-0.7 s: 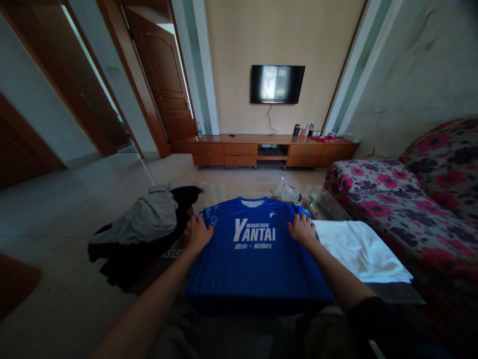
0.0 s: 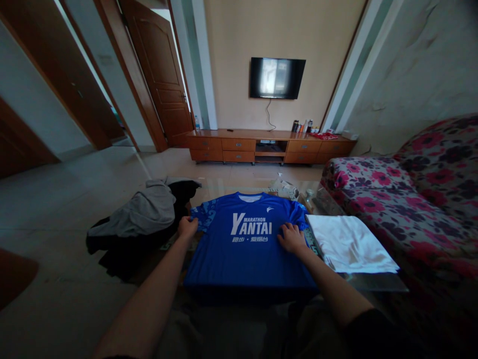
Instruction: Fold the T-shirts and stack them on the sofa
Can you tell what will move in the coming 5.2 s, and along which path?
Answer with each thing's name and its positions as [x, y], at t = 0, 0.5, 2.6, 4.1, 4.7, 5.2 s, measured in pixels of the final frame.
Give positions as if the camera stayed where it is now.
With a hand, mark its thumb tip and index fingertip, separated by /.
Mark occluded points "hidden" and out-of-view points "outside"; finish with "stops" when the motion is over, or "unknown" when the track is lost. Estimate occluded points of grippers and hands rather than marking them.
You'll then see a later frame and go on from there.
left hand: [199, 218]/[197, 219] [200, 217]/[200, 215] [200, 218]/[192, 214] [194, 240]/[196, 239] [208, 237]/[213, 223] [209, 241]/[211, 230]

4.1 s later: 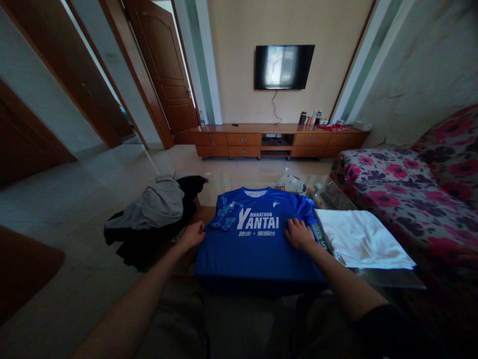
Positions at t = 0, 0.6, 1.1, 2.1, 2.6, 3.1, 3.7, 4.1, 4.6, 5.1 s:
blue Yantai Marathon T-shirt: [258, 235] [257, 235] [257, 236] [257, 236] [254, 233] [255, 234] [252, 232] [251, 231] stops
left hand: [202, 233]/[204, 232] [216, 230]/[220, 217] [217, 234]/[219, 223] [219, 233]/[219, 218] [217, 230]/[218, 216] [216, 231]/[217, 217] [213, 232]/[218, 226] [212, 232]/[219, 225] [213, 234]/[220, 225] [215, 232]/[217, 216]
right hand: [286, 230]/[288, 224] [286, 231]/[288, 226] [285, 227]/[287, 223] [233, 196]/[237, 191] [223, 196]/[227, 196] [229, 200]/[235, 202] [230, 200]/[236, 203] [230, 197]/[232, 193] [221, 201]/[221, 194] [220, 200]/[223, 192]

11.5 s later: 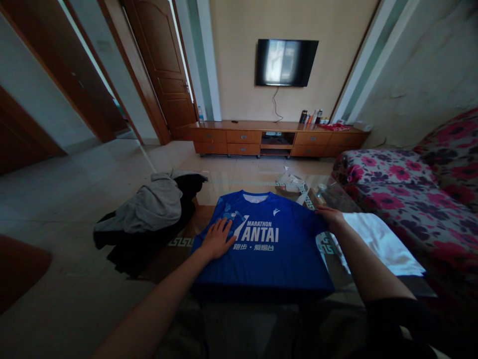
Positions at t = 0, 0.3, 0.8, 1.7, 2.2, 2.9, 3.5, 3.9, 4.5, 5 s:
right hand: [315, 213]/[314, 207] [319, 215]/[318, 207] [289, 227]/[284, 220] [283, 231]/[282, 230] [316, 234]/[311, 227] [319, 242]/[315, 239] [310, 233]/[309, 232] [288, 216]/[295, 207] [287, 214]/[294, 204] [289, 221]/[294, 210]

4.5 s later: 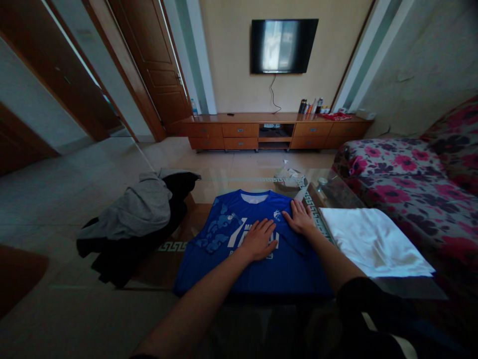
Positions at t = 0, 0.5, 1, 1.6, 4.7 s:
left hand: [277, 242]/[278, 226] [237, 225]/[237, 213] [221, 236]/[221, 220] [223, 215]/[224, 203] [170, 296]/[179, 299]
right hand: [284, 212]/[292, 201] [287, 220]/[293, 208] [280, 234]/[284, 218] unknown

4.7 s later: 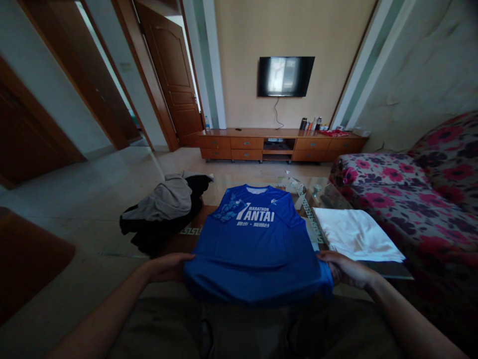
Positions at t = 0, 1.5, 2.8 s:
left hand: [197, 256]/[201, 263] [209, 238]/[208, 226] [212, 249]/[215, 249]

